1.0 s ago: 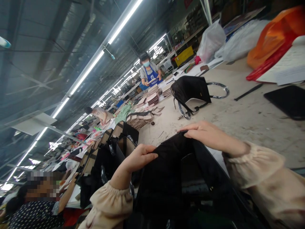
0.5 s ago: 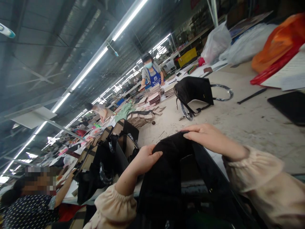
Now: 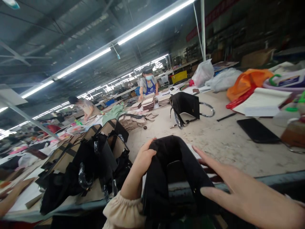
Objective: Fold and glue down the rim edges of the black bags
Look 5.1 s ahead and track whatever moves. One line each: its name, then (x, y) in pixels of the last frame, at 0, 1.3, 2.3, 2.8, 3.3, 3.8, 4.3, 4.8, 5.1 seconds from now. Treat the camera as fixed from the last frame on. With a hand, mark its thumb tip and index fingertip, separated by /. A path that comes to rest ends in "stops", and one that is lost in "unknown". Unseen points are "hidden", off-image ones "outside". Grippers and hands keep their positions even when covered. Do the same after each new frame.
black handbag with black lining: (175, 173) (174, 163) (173, 164) (173, 163) (174, 163) (175, 160) stops
left hand: (155, 152)/(158, 139) (144, 140)/(149, 136) (140, 142)/(148, 137) (137, 143)/(147, 137) (143, 148)/(147, 138) (142, 146)/(148, 138) (144, 150)/(149, 138) stops
right hand: (209, 192)/(197, 151) (149, 158)/(151, 158) (146, 155)/(148, 154) (149, 155)/(148, 153) (151, 153)/(155, 149) (152, 151)/(153, 151) (154, 150)/(153, 151) (149, 156)/(150, 155) (150, 156)/(150, 155)

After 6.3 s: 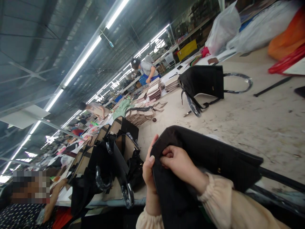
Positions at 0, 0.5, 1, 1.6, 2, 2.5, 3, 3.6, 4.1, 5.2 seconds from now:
black handbag with black lining: (198, 164) (198, 163) (193, 173) (199, 167) (199, 167) (198, 166) (200, 166) (197, 172) (196, 173) (209, 184)
left hand: (152, 154)/(156, 137) (149, 157)/(153, 138) (148, 159)/(146, 147) (153, 151)/(151, 141) (150, 149)/(152, 141) (138, 152)/(150, 139) (140, 152)/(154, 138) (136, 154)/(150, 138) (151, 152)/(156, 160) (175, 146)/(168, 149)
right hand: (162, 160)/(161, 155) (167, 159)/(164, 154) (159, 160)/(159, 158) (157, 155)/(159, 153) (162, 157)/(160, 153) (158, 158)/(157, 156) (164, 158)/(154, 150) (164, 166)/(150, 156) (174, 169)/(160, 160) unknown

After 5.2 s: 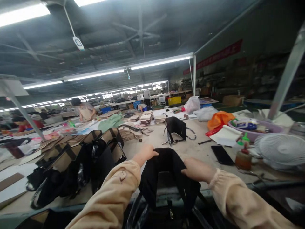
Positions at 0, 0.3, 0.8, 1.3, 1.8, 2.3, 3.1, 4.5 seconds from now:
black handbag with black lining: (168, 177) (170, 178) (164, 176) (164, 177) (160, 176) stops
left hand: (157, 155)/(152, 156) (155, 157)/(154, 163) (153, 156)/(151, 161) (154, 156)/(152, 161) (153, 155)/(151, 161) (154, 154)/(154, 158) (156, 158)/(155, 154) (157, 160)/(154, 159)

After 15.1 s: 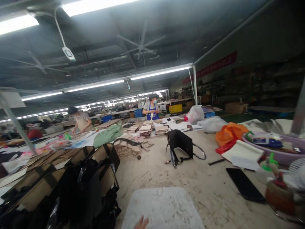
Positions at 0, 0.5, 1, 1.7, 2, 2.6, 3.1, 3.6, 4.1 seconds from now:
black handbag with black lining: (98, 194) (98, 194) (98, 194) (100, 201) (100, 200) (165, 228) (173, 203) (177, 185) (184, 209)

